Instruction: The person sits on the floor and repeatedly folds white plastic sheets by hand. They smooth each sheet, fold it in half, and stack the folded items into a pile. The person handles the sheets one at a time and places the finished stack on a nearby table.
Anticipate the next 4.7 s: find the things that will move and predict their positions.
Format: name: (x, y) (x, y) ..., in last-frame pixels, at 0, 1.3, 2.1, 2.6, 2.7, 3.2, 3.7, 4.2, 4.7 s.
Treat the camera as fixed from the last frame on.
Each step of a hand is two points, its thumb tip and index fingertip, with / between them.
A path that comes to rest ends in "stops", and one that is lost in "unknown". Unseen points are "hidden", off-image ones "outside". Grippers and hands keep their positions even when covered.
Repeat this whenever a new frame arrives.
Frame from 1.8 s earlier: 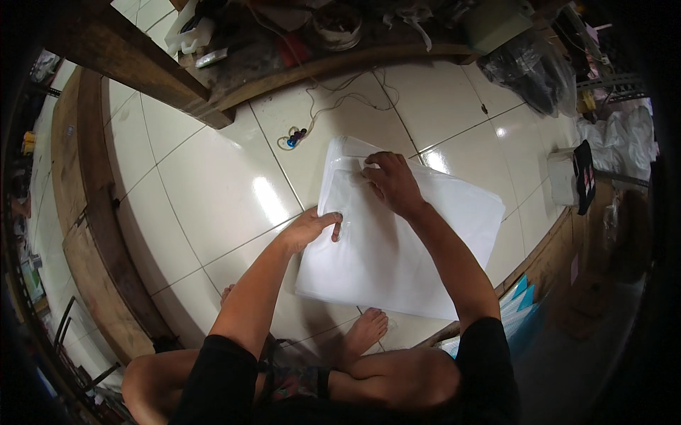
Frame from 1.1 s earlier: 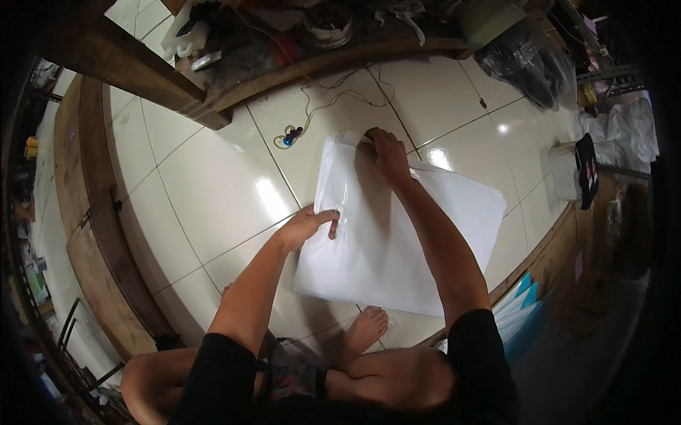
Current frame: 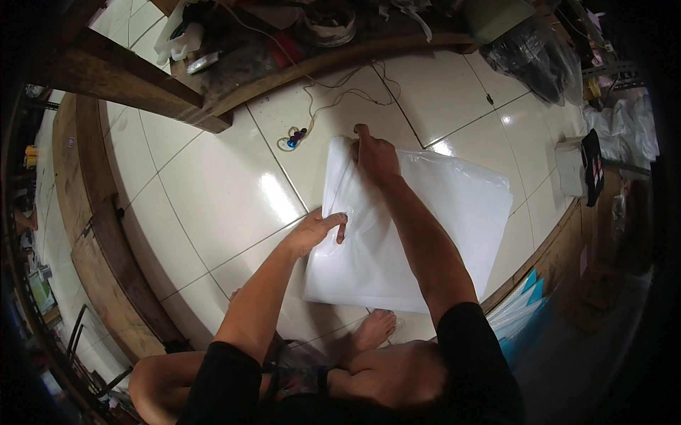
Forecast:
stack of white plastic bags: (396, 232) (410, 239) (403, 235) (405, 235) (406, 236) (382, 228) (389, 233) (351, 230) (400, 215)
left hand: (347, 213)/(345, 226) (337, 216)/(340, 221) (337, 211)/(335, 218) (331, 204)/(331, 213) (331, 204)/(331, 213) (328, 204)/(328, 214) (345, 209)/(345, 219) (335, 228)/(331, 220) (387, 249)/(376, 231)
right hand: (355, 146)/(360, 135) (426, 179)/(455, 156) (479, 245)/(477, 244) (478, 248)/(478, 245) (478, 250)/(479, 246) (391, 254)/(413, 239) (439, 237)/(449, 228) (386, 221)/(417, 205) (424, 242)/(434, 221)

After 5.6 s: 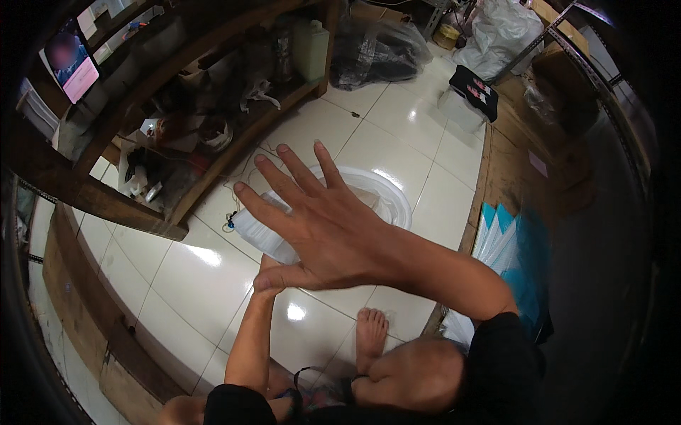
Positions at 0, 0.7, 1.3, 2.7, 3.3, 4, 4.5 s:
stack of white plastic bags: (375, 198) (367, 204) (335, 229) (308, 233) (345, 226) (318, 229) (305, 241)
left hand: (313, 266)/(302, 245) (317, 261)/(308, 232) (320, 270)/(307, 239) (324, 273)/(311, 231) (324, 276)/(309, 232) (319, 272)/(306, 239) (316, 275)/(302, 233)
right hand: (266, 279)/(255, 186) (263, 304)/(239, 205) (324, 202)/(329, 126) (301, 291)/(278, 191) (336, 204)/(341, 123) (274, 220)/(276, 86) (297, 307)/(276, 173)

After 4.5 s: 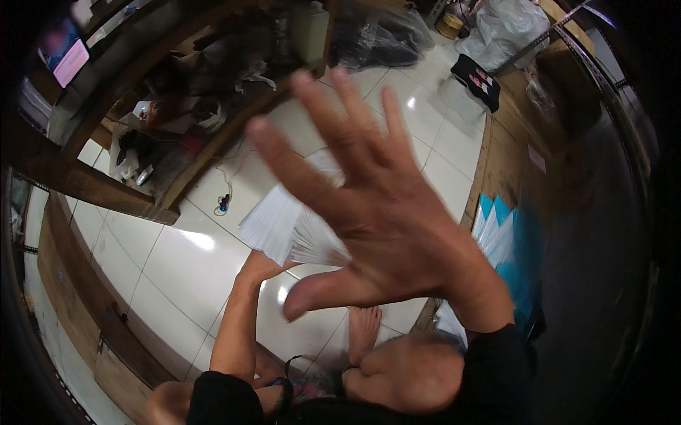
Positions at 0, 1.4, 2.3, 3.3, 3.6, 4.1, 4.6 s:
stack of white plastic bags: (300, 225) (345, 188) (328, 222) (345, 226) stops
left hand: (311, 261)/(297, 217) (303, 222)/(308, 231) (273, 215)/(275, 220) (271, 213)/(274, 220) (274, 217)/(272, 219) (272, 228)/(249, 213) (270, 231)/(258, 224)
right hand: (289, 297)/(269, 151) (384, 230)/(391, 222) (323, 256)/(321, 249) (417, 207)/(422, 208) stops

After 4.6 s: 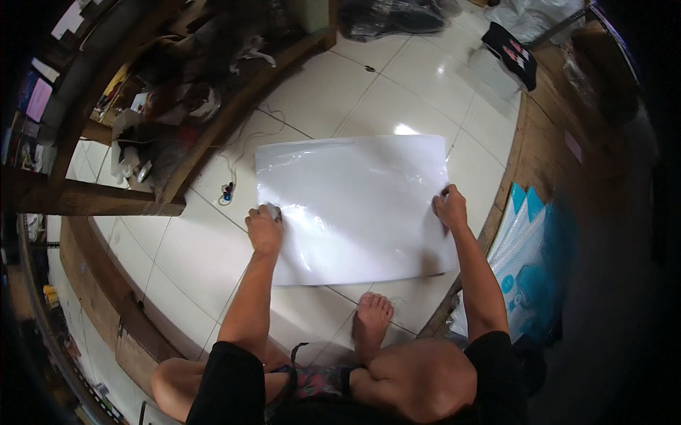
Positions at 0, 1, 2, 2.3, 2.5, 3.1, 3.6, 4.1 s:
left hand: (278, 218)/(265, 212) (272, 217)/(264, 213) (437, 247)/(448, 223) (440, 236)/(449, 209) (439, 204)/(445, 178) (423, 237)/(421, 224) (309, 219)/(297, 200) (348, 262)/(343, 241)
right hand: (436, 197)/(444, 193) (408, 243)/(431, 218) (402, 248)/(419, 220) (401, 249)/(419, 222) (400, 251)/(419, 224) (411, 246)/(421, 223) (407, 246)/(425, 219) (408, 245)/(426, 218)

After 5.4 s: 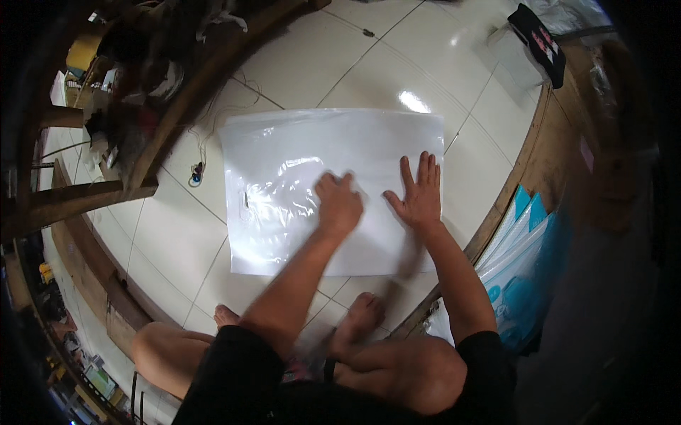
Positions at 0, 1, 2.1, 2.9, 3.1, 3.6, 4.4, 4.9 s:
stack of white plastic bags: (334, 191) (334, 191) (334, 191) (332, 193) (332, 194) (335, 191) (333, 210) (329, 212)
left hand: (351, 194)/(345, 175) (289, 145)/(277, 122) (325, 137)/(313, 119) (322, 276)/(324, 281) (330, 257)/(335, 262) (330, 258)/(332, 259) (328, 254)/(330, 253) (320, 249)/(330, 247)

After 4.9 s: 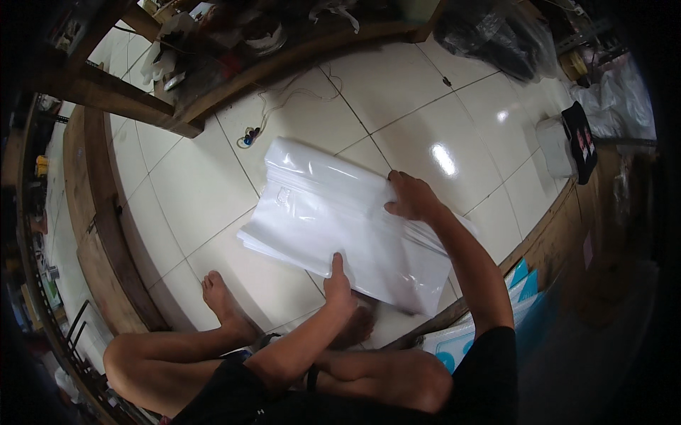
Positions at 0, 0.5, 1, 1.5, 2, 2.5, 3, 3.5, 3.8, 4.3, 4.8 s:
stack of white plastic bags: (351, 225) (338, 234) (329, 227) (386, 173) (412, 194) (477, 157) (379, 177) (355, 217) (306, 224) (358, 170) (362, 206)
left hand: (338, 254)/(345, 256) (339, 246)/(335, 246) (338, 238)/(327, 242) (366, 265)/(356, 224) (342, 261)/(332, 182) (337, 262)/(325, 174) (330, 249)/(325, 181) (332, 239)/(329, 195) (334, 232)/(311, 172) (329, 226)/(326, 197) (323, 224)/(328, 194)
right hand: (389, 210)/(393, 185) (367, 274)/(361, 247) (348, 255)/(354, 220) (377, 275)/(421, 216) (507, 371)/(515, 206) unknown

